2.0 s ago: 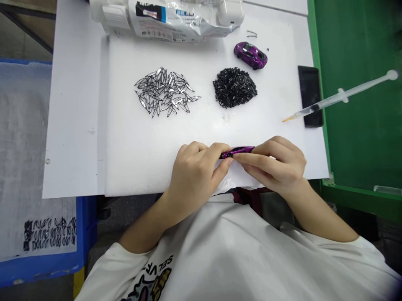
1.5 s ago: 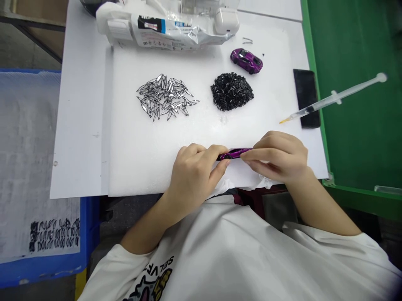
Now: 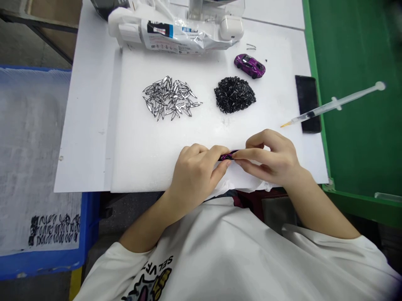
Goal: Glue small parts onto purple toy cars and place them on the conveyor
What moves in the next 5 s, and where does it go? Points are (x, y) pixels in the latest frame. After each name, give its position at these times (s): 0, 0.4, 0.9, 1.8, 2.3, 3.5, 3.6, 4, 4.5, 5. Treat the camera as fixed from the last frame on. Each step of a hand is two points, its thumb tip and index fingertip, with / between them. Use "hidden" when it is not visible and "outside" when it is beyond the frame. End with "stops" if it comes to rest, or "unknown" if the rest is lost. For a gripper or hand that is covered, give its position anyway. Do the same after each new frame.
white wiping cloth: (223, 186) (223, 186) (223, 186) (223, 186) (223, 186) (224, 211) (224, 212) (222, 209) (219, 205) (216, 198)
small silver window trim piece: hidden hidden hidden hidden hidden (237, 214) (237, 214) (234, 211) (244, 188) (257, 159)
left hand: (228, 160)/(227, 154) (228, 160)/(226, 154) (227, 160)/(227, 154) (227, 163)/(228, 156) (224, 227)/(219, 223) unknown
right hand: (239, 155)/(236, 155) (240, 158)/(237, 161) (241, 157)/(236, 161) (240, 139)/(235, 134) (204, 96)/(205, 102) (247, 209)/(244, 211) (246, 210)/(243, 211) (239, 212)/(236, 212) unknown

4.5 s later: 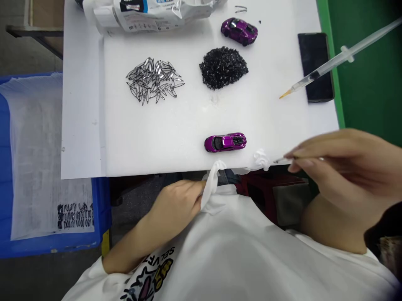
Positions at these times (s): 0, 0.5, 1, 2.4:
white wiping cloth: (212, 187) (205, 179) stops
small silver window trim piece: (232, 165) (241, 131) (230, 125) (231, 130)
left hand: (204, 197)/(207, 196) (212, 146)/(219, 135) (220, 129)/(224, 126) (212, 139)/(224, 137)

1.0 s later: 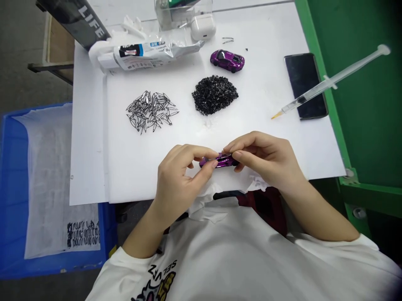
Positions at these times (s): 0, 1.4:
left hand: (213, 160)/(215, 158) (207, 167)/(216, 167)

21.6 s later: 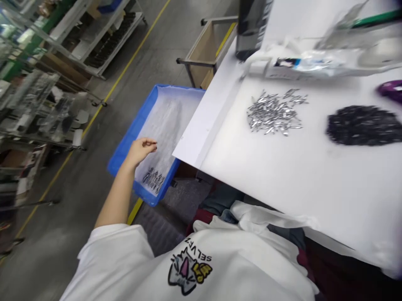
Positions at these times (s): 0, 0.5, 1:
pinch of small silver trim pieces: (155, 145) (292, 85) hidden
left hand: (159, 145)/(158, 143) (289, 86)/(286, 92) (287, 91)/(303, 85)

